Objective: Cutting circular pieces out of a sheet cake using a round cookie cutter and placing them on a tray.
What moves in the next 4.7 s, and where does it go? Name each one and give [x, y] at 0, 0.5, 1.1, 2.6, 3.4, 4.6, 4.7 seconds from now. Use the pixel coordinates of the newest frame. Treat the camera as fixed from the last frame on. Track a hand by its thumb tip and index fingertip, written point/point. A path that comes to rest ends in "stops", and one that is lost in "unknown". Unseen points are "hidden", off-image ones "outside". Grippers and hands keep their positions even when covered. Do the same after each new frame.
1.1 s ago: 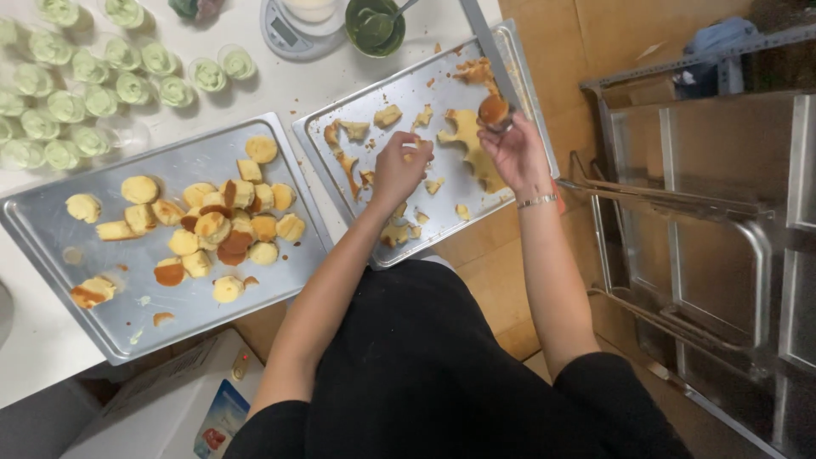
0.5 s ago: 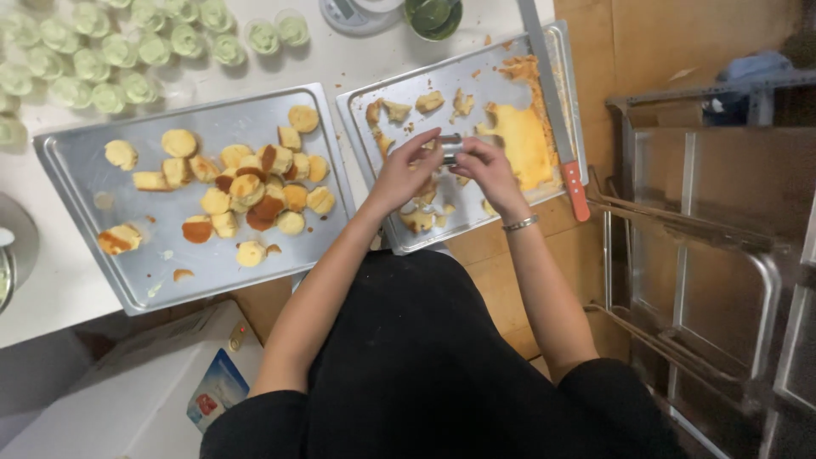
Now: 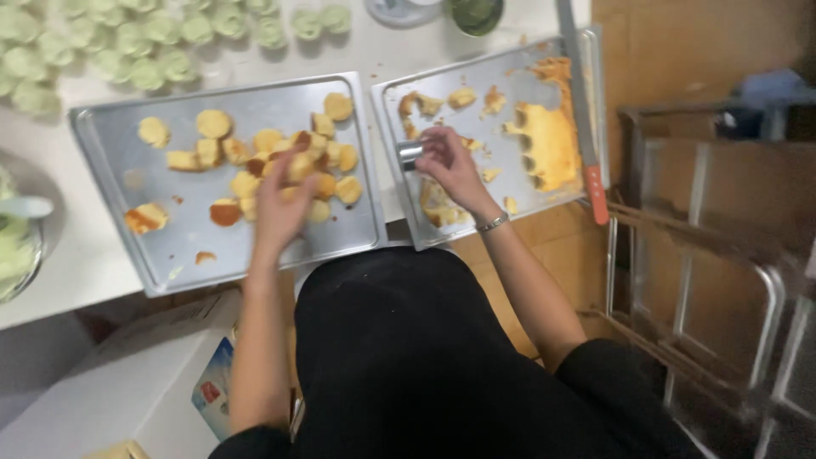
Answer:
round metal cookie cutter: [411, 156] [536, 121] [531, 116] [545, 128] [472, 165] [534, 140] [537, 139]
round cake piece: [300, 166] [235, 177] [152, 191] stops
round cake piece: hidden hidden [531, 114] [231, 188] [222, 219] stops
left hand: [314, 176]/[300, 149] [232, 180]/[202, 164] [336, 180]/[323, 162] [252, 174]/[217, 152] [436, 160]/[445, 155] [240, 173]/[211, 155] [277, 169]/[259, 151]
right hand: [419, 163]/[424, 138] [526, 135]/[544, 105] [515, 115]/[539, 116] [537, 142]/[551, 117] [482, 175]/[479, 170] [520, 150]/[537, 137] [521, 139]/[543, 135]

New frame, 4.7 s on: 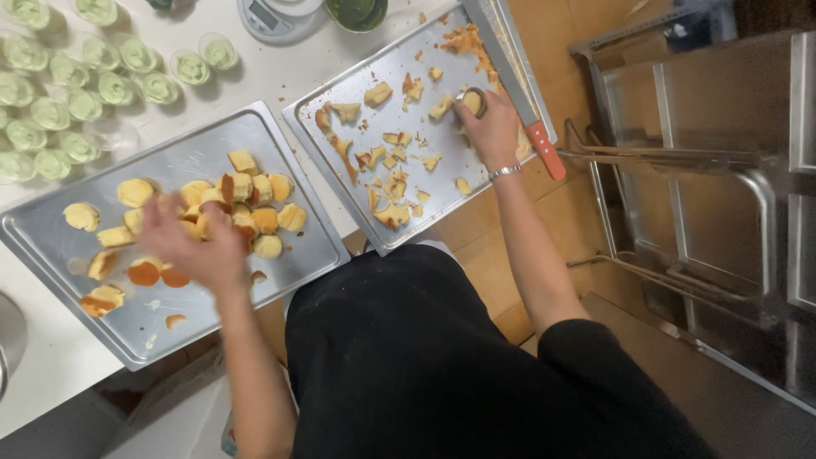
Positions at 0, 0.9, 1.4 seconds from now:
round metal cookie cutter: [472, 102] [500, 110] [499, 107]
round cake piece: [472, 102] [214, 210] [137, 252]
left hand: [208, 210]/[182, 199] [238, 211]/[198, 191] [162, 249]/[123, 243]
right hand: [455, 107]/[476, 96] [493, 124]/[507, 92] [491, 120]/[503, 92]

